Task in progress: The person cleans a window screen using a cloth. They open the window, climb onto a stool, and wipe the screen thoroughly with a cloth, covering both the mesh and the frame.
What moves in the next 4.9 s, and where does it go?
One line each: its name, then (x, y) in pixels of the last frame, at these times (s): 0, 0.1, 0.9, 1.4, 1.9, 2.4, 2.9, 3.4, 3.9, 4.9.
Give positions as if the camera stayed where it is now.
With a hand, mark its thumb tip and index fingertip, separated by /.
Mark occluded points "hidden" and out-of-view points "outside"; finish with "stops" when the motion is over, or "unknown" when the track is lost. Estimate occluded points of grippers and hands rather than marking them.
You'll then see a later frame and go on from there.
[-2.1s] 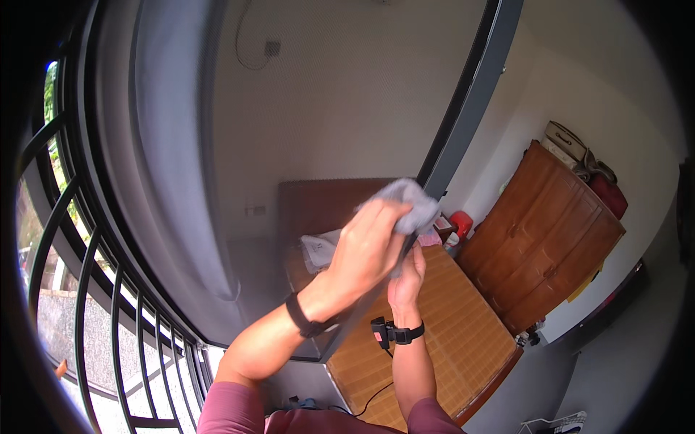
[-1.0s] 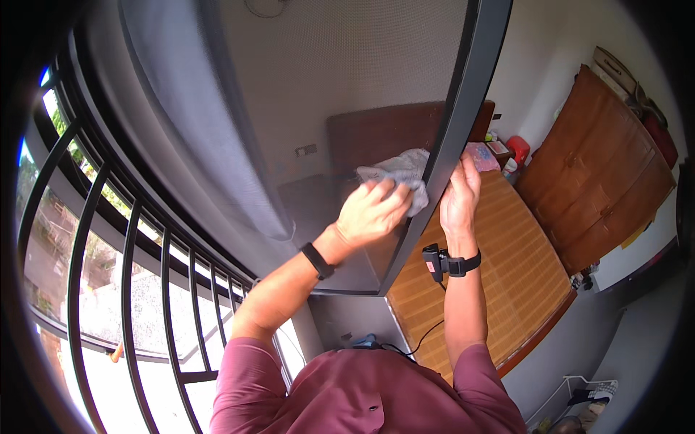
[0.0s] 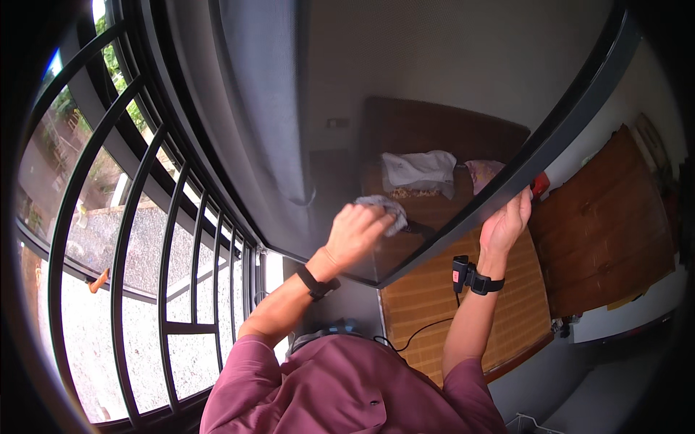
grey cloth: (382, 213) (342, 154) (255, 162) (347, 204) (301, 186) (245, 162) (371, 175) (213, 98) (240, 200) (213, 152)
dark-framed mesh window screen: (353, 109) (359, 114) (352, 116) (355, 105) (350, 105) (348, 119) (356, 94) (357, 90) (345, 91) (350, 108)
left hand: (376, 225)/(389, 214) (349, 179)/(358, 164) (271, 174)/(265, 163) (354, 221)/(359, 199) (327, 195)/(307, 181) (261, 165)/(245, 160) (371, 198)/(373, 182) (221, 114)/(214, 92) (242, 196)/(234, 190) (228, 164)/(213, 154)
right hand: (516, 184)/(516, 167) (518, 188)/(518, 170) (528, 185)/(526, 164) (530, 184)/(528, 162) (543, 183)/(536, 163) (537, 176)/(530, 157) (535, 175)/(530, 156) (534, 179)/(530, 157) (529, 184)/(527, 162) (520, 200)/(520, 179)

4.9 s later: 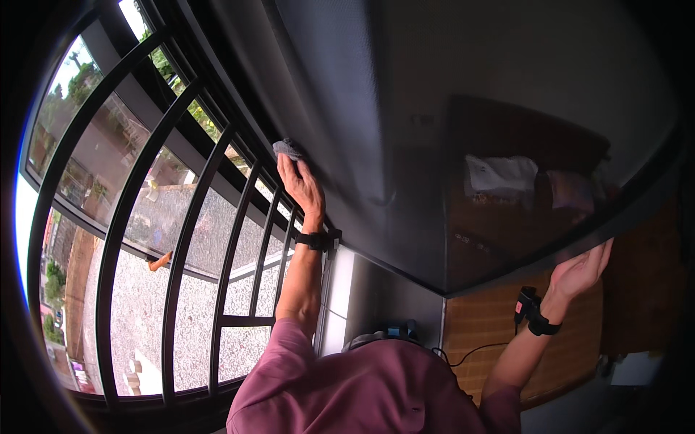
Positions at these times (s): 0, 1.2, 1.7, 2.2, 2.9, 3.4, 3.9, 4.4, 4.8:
grey cloth: (288, 151) (521, 227) (308, 168) (514, 196) (401, 222) (394, 205) (388, 274) (347, 295) (249, 357)
dark-framed mesh window screen: (434, 114) (439, 107) (449, 103) (459, 112) (443, 47) (445, 65) (413, 55) (344, 61) (252, 103)
left hand: (304, 164)/(288, 153) (497, 243)/(513, 232) (330, 172)/(314, 163) (512, 225)/(524, 212) (396, 236)/(407, 226) (402, 227)/(403, 202) (382, 287)/(388, 270) (346, 316)/(341, 289) (253, 369)/(248, 349)
right hand: (601, 237)/(604, 211) (598, 219)/(598, 194) (599, 229)/(603, 203) (596, 229)/(600, 203) (590, 232)/(588, 211) (563, 292)/(565, 266) (508, 380)/(548, 373) (406, 375)/(431, 388) (342, 388)/(347, 399)

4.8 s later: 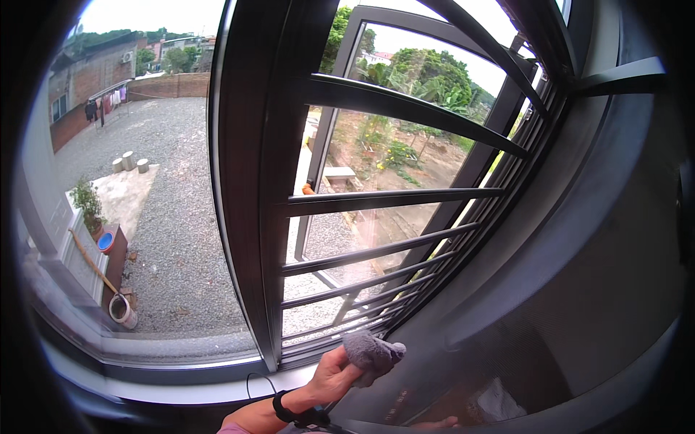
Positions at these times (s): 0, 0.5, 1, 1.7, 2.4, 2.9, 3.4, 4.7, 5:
grey cloth: (372, 355) (213, 383) (329, 376) (527, 185) (557, 145) outside (562, 98) (522, 87) (582, 65)
dark-framed mesh window screen: (554, 288) (456, 171) (431, 161) (426, 173) (435, 158) (413, 144) (412, 137) (406, 155) (444, 153)
left hand: (364, 363)/(376, 350) (194, 382)/(196, 353) (312, 388)/(325, 365) (310, 338)/(257, 289) (309, 316)/(291, 297) (292, 316)/(282, 300) (287, 320)/(282, 311) (297, 324)/(276, 309) (308, 316)/(289, 299)
right hand: (395, 422)/(424, 428) (300, 382)/(321, 367) (337, 430)/(353, 385) (544, 183)/(545, 173) (546, 135)/(547, 133) (502, 12)/outside (556, 101)/(560, 96) (508, 115)/(520, 86) (562, 66)/(570, 48)

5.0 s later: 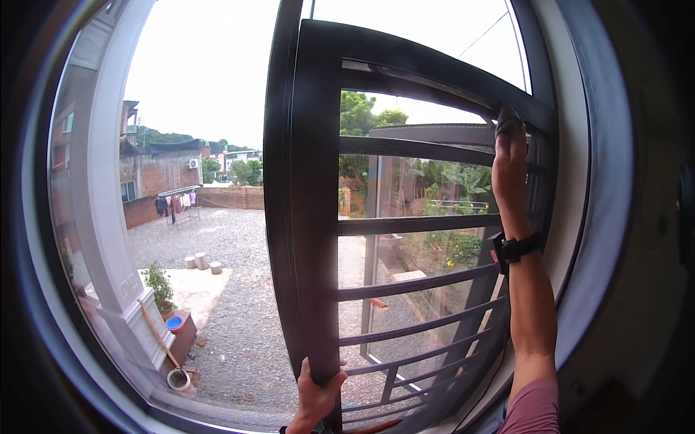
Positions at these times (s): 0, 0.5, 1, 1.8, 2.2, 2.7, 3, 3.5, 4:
grey cloth: (507, 122) (326, 105) (378, 132) (379, 106) (536, 143) (524, 235) (476, 223) (537, 194) (519, 153)
dark-framed mesh window screen: (434, 244) (427, 245) (434, 244) (424, 250) (426, 242) (408, 249) (404, 246) (420, 245) (418, 239)
left hand: (340, 374)/(326, 360) (339, 376)/(322, 361) (340, 374)/(323, 360) (336, 379)/(321, 361) (333, 382)/(324, 366) (309, 384)/(279, 366) (314, 385)/(287, 366) (325, 385)/(296, 368) (319, 385)/(295, 369)
right hand: (490, 136)/(492, 114) (341, 149)/(325, 106) (374, 181)/(368, 138) (366, 147)/(371, 107) (524, 146)/(527, 135) (519, 237)/(526, 219) (457, 254)/(471, 227) (531, 197)/(530, 192) (509, 169)/(513, 149)

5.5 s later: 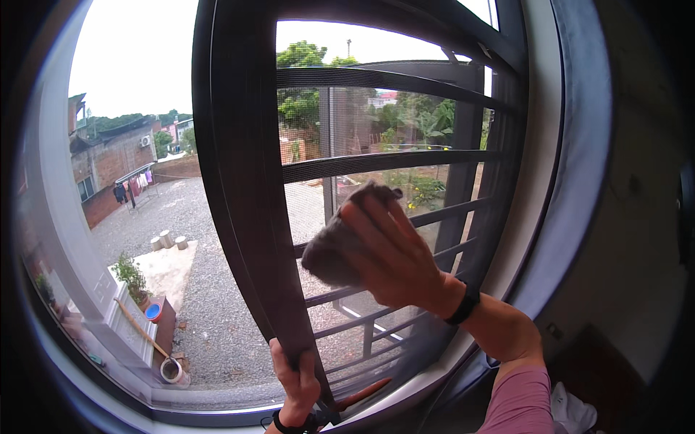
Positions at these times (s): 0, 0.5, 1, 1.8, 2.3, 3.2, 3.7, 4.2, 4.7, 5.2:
grey cloth: (347, 239) (380, 125) (509, 167) (513, 133) (510, 192) (385, 203) (514, 122) (503, 192) (518, 130) (507, 162)
dark-framed mesh window screen: (396, 190) (392, 191) (390, 194) (382, 198) (385, 192) (384, 187) (383, 189) (378, 184) (391, 187) (386, 187)
left hand: (306, 351)/(296, 338) (295, 355)/(274, 335) (301, 354)/(281, 334) (293, 358)/(280, 339) (290, 358)/(274, 338) (277, 350)/(258, 333) (287, 356)/(263, 336) (274, 350)/(255, 334) (292, 355)/(269, 335) (278, 352)/(260, 336)
right hand: (369, 247)/(358, 220) (376, 168)/(387, 129) (497, 171)/(506, 159) (509, 140)/(512, 126) (501, 195)/(507, 182) (387, 226)/(395, 195) (508, 134)/(511, 120) (494, 204)/(505, 189) (506, 143)/(509, 128) (495, 178)/(501, 161)

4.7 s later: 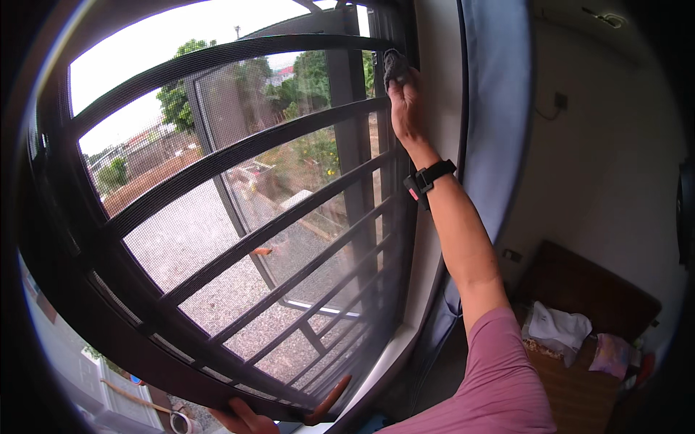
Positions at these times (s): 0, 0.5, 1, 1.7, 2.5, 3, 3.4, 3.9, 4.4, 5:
grey cloth: (395, 68) (389, 108) (399, 99) (398, 85) (275, 55) (249, 358) (128, 155) (403, 111) (248, 198) (247, 302)
dark-framed mesh window screen: (261, 179) (258, 180) (258, 184) (262, 185) (257, 181) (266, 179) (249, 188) (267, 176) (251, 196) (251, 195)
left hand: (234, 397)/(207, 382) (223, 395)/(203, 384) (234, 399)/(211, 387) (240, 389)/(222, 378) (243, 384)/(227, 375) (243, 379)/(222, 364) (233, 385)/(221, 373) (235, 383)/(224, 371) (220, 391)/(208, 377) (215, 392)/(200, 377)
right hand: (383, 86)/(384, 69) (378, 131)/(381, 109) (386, 114)/(391, 90) (386, 95)/(389, 80) (275, 88)/(280, 52) (259, 363)/(238, 352) (158, 238)/(129, 199) (381, 119)/(384, 107) (252, 239)/(247, 208) (259, 318)/(248, 295)

